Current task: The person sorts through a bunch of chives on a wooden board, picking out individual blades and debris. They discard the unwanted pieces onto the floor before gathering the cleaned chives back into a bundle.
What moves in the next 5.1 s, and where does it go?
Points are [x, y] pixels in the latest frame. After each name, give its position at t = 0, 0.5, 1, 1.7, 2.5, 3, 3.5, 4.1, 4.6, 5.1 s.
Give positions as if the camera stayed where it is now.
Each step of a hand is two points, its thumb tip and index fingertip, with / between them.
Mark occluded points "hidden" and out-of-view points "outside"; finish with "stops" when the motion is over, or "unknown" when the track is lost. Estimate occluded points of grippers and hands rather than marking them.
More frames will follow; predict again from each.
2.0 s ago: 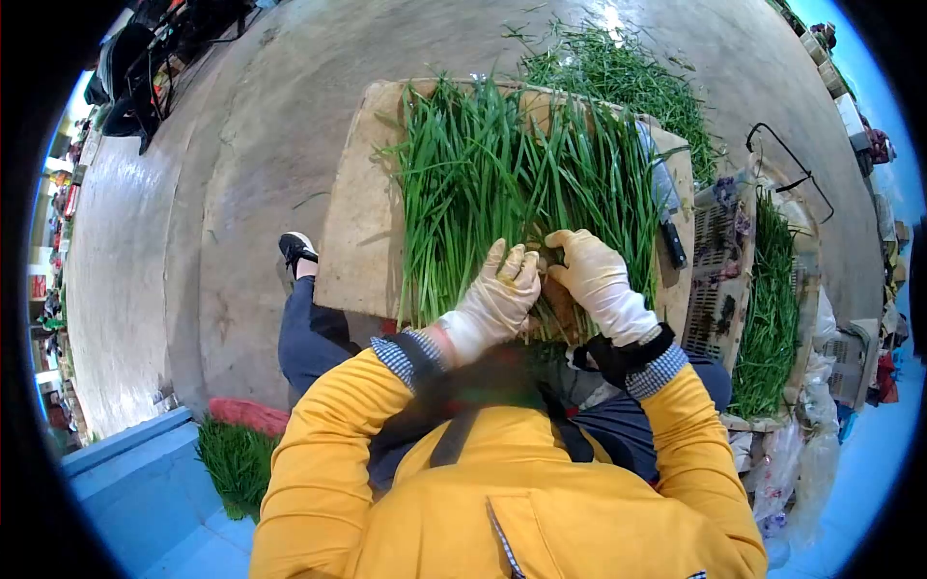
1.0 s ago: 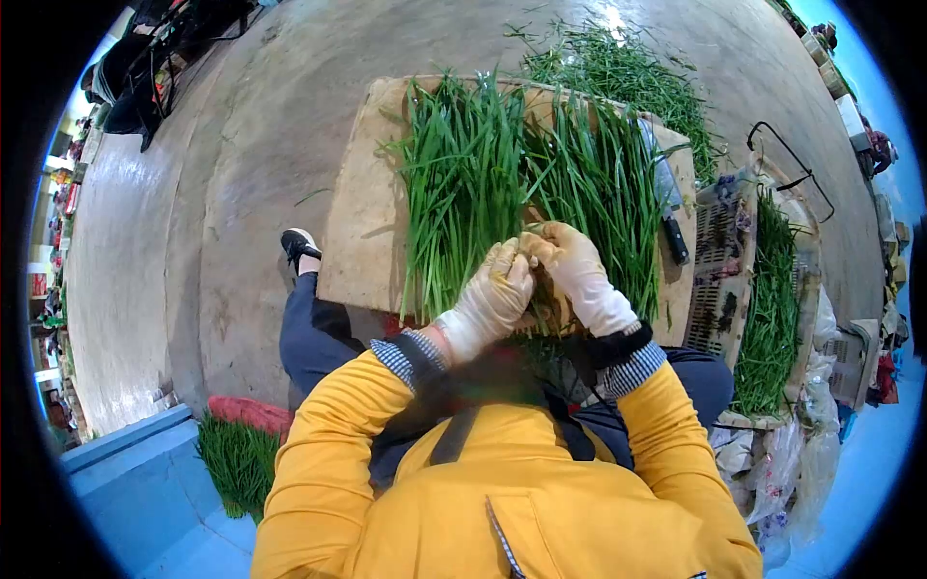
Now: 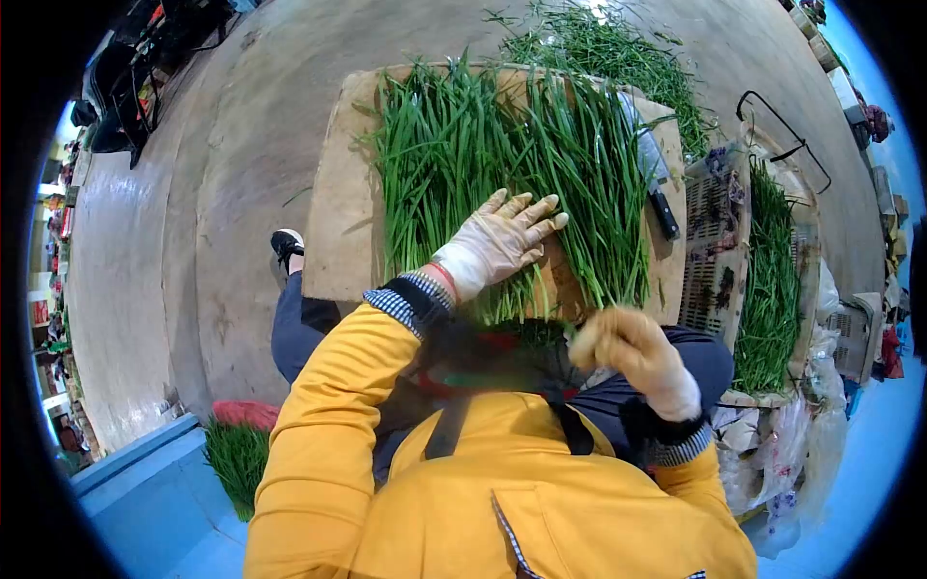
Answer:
bunch of green chives: [507, 177] [507, 183] [498, 193] [491, 194] [478, 203] [467, 197] [461, 197] [460, 199] [483, 199] [484, 194]
left hand: [537, 251]/[563, 213] [535, 251]/[558, 213] [511, 239]/[534, 187] [480, 258]/[503, 211] [397, 226]/[361, 197] [397, 230]/[358, 195] [398, 237]/[353, 200] [395, 228]/[361, 206] [431, 237]/[365, 192] [413, 226]/[358, 198]
right hand: [596, 345]/[591, 354] [570, 289]/[570, 240] [542, 323]/[547, 312] [475, 306]/[476, 288] [493, 260]/[488, 218] [438, 250]/[420, 233] [418, 262]/[422, 258] [438, 223]/[430, 209] [431, 359]/[422, 352] [450, 255]/[460, 243]

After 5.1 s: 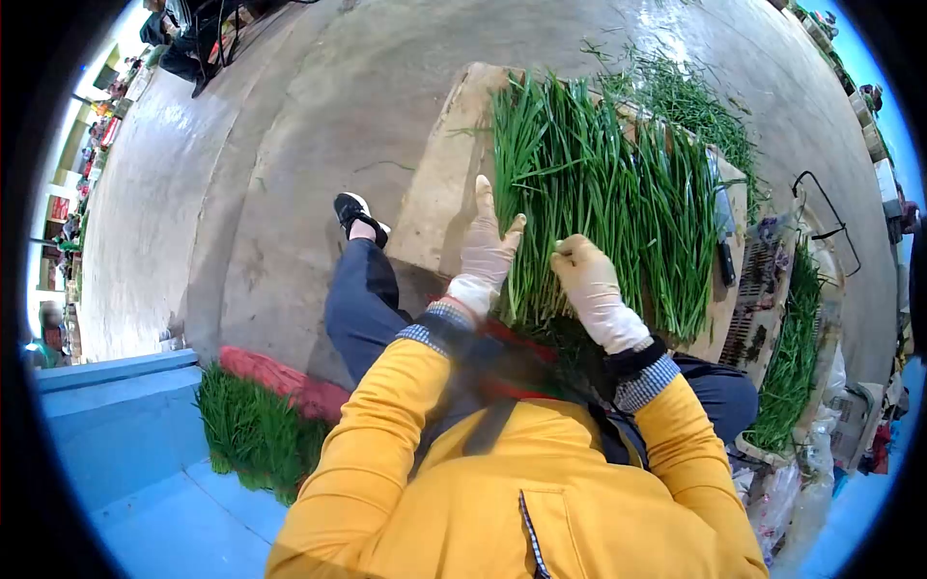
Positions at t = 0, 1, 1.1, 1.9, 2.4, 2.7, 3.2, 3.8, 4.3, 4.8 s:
bunch of green chives: [597, 206] [591, 197] [590, 197] [613, 203] [596, 182] [578, 182] [581, 175] [578, 171] [587, 183] [610, 187]
left hand: [523, 216]/[476, 175] [522, 214]/[474, 173] [522, 213]/[474, 172] [539, 216]/[489, 167] [555, 216]/[524, 153] [565, 263]/[580, 212] [566, 263]/[580, 216] [607, 263]/[624, 213] [619, 271]/[638, 230] [655, 256]/[679, 213]
right hand: [553, 252]/[561, 244] [576, 239]/[582, 214] [529, 259]/[540, 233] [705, 255]/[719, 235] [675, 209]/[694, 199] [515, 67]/[519, 61] outside [545, 56]/[551, 49] [559, 46]/[562, 50] [730, 151]/[753, 132]

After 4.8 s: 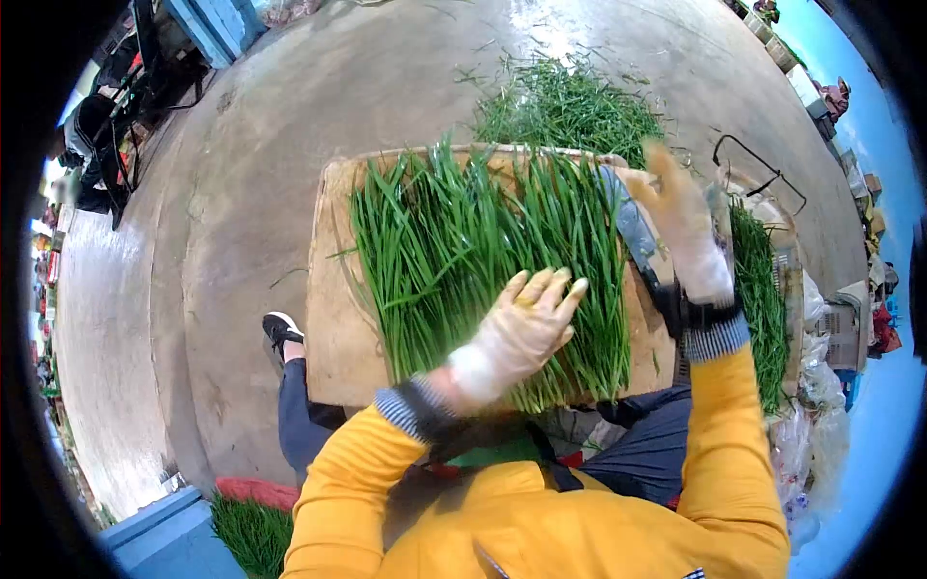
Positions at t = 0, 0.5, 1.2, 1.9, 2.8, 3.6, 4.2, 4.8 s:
left hand: [562, 332]/[577, 281] [528, 360]/[548, 318] [627, 354]/[637, 313] [622, 356]/[632, 314] [549, 345]/[570, 300] [550, 345]/[571, 299] [550, 344]/[571, 300] [386, 301]/[345, 275]
right hand: [624, 179]/[650, 142] [604, 326]/[628, 286] [637, 152]/[641, 165] [600, 124]/[612, 120] [547, 99]/[526, 81] [554, 100]/[536, 88] [560, 83]/[564, 79] [610, 307]/[632, 271]

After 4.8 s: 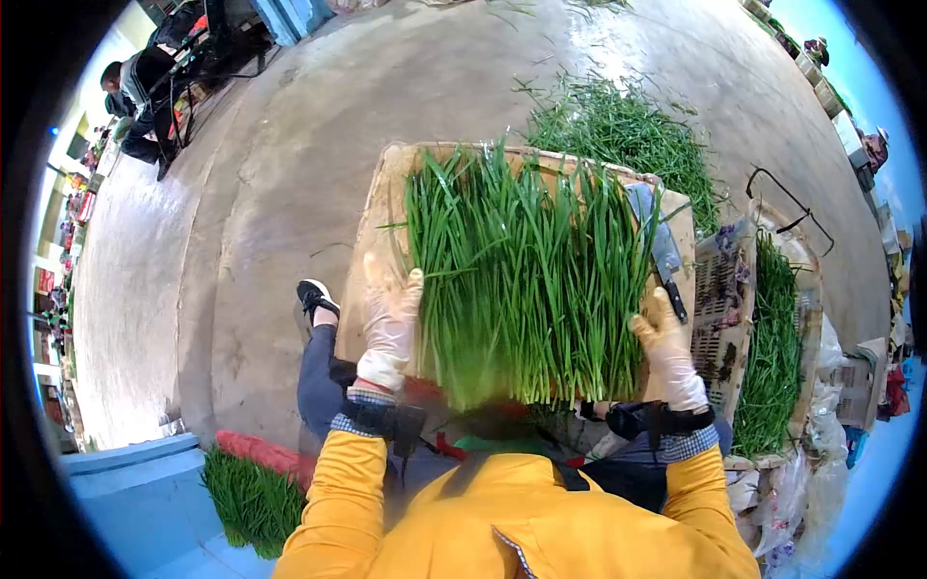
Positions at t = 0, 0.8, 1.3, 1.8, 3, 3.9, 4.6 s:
bunch of green chives: [524, 275] [526, 286] [529, 296] hidden [546, 280] [516, 306] [595, 285]
left hand: [428, 270]/[393, 242] [462, 247]/[449, 234] [515, 296]/[520, 246] unknown
right hand: [631, 312]/[656, 283] [601, 298]/[622, 255] [609, 364]/[604, 352] [566, 443]/[565, 441] [621, 425]/[617, 411] [526, 327]/[520, 303] [609, 346]/[596, 306]

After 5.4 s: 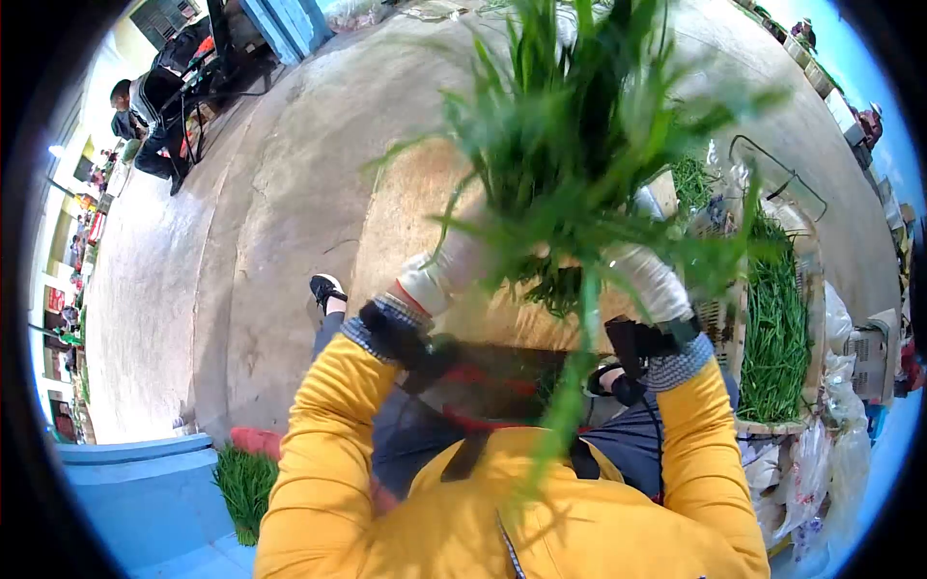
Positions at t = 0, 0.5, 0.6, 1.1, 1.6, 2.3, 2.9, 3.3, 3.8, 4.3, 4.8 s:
bunch of green chives: [562, 174] [536, 231] [535, 224] [538, 227] [538, 228] stops
left hand: [543, 236]/[545, 191] [536, 220]/[517, 203] [532, 222]/[510, 200] [505, 211]/[493, 205] [522, 254]/[487, 213] [507, 257]/[501, 223] [518, 240]/[513, 221] [522, 255]/[504, 226] [520, 254]/[514, 229] [523, 247]/[498, 227] [513, 231]/[471, 181]
right hand: [581, 234]/[564, 190] [533, 218]/[538, 210] [542, 215]/[564, 197] [512, 282]/[525, 278] [510, 329]/[525, 328] [606, 353]/[613, 339] [517, 303]/[528, 310] [498, 399]/[489, 389] [477, 356]/[480, 352] [584, 285]/[601, 261] [583, 289]/[603, 249]

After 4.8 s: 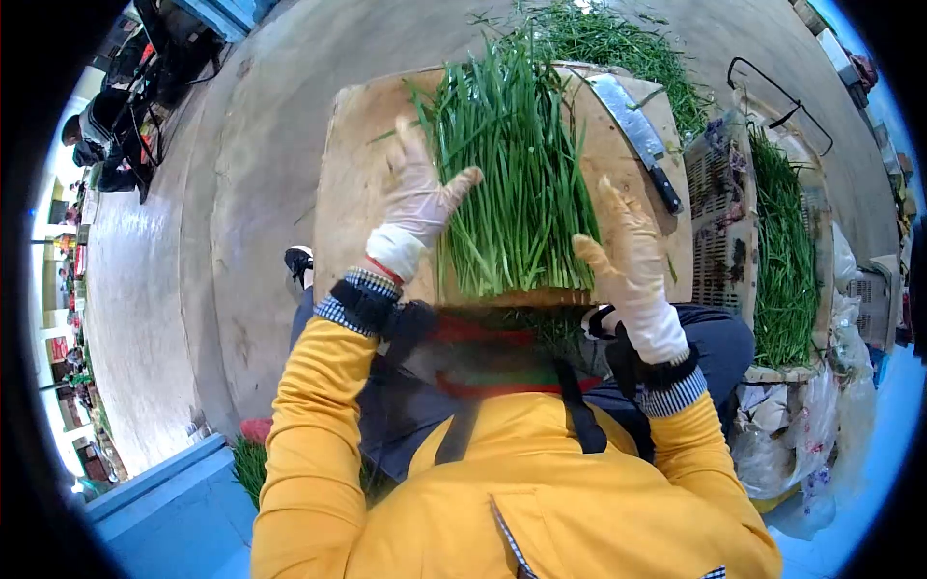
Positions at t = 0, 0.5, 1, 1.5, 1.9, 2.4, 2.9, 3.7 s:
left hand: [482, 174]/[424, 122] [547, 222]/[578, 181] [549, 220]/[581, 179] [583, 226]/[609, 192] [588, 224]/[609, 192] [585, 222]/[607, 191] [585, 221]/[609, 186] [587, 208]/[609, 163]
right hand: [575, 237]/[595, 187] [555, 324]/[553, 323] [693, 83]/[696, 66] [562, 300]/[554, 290] [607, 300]/[599, 287] [603, 318]/[609, 310] [625, 285]/[621, 275] [695, 143]/[708, 110]

